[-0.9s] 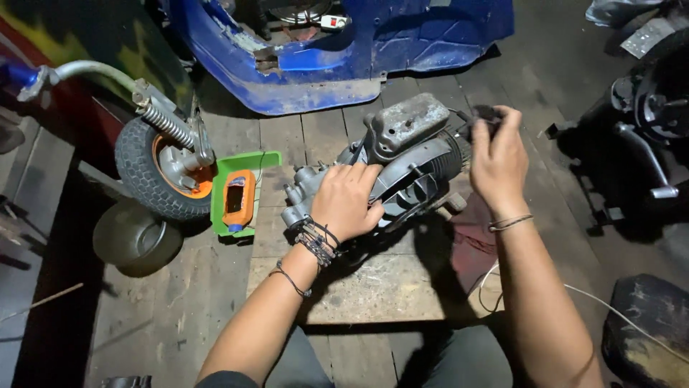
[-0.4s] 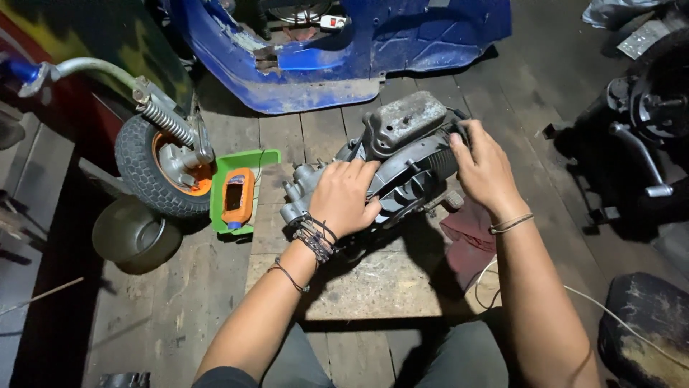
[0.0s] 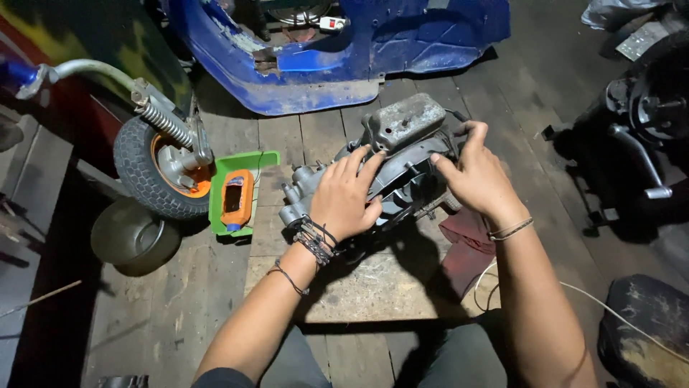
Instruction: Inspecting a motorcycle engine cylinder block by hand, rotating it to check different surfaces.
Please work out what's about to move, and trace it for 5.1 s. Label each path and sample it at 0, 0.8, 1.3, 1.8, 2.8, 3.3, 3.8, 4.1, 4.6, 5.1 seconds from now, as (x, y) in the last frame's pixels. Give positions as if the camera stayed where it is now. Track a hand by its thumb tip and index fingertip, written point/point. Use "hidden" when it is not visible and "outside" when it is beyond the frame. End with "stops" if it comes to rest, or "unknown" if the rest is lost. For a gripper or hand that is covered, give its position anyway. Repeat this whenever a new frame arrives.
dark cleaning brush with thin handle: (463, 145) (457, 150) (471, 150) (474, 151) (437, 158) (446, 150) (473, 140) (465, 142) (479, 141) (460, 148)
left hand: (376, 197)/(380, 150) (378, 197)/(388, 164) stops
right hand: (438, 156)/(464, 135) (440, 156)/(445, 138) (465, 157)/(469, 136) (466, 164)/(462, 129) (426, 173)/(418, 142) (443, 164)/(432, 129) (467, 156)/(465, 125) (463, 157)/(459, 126) (477, 156)/(477, 126) (457, 160)/(448, 128)

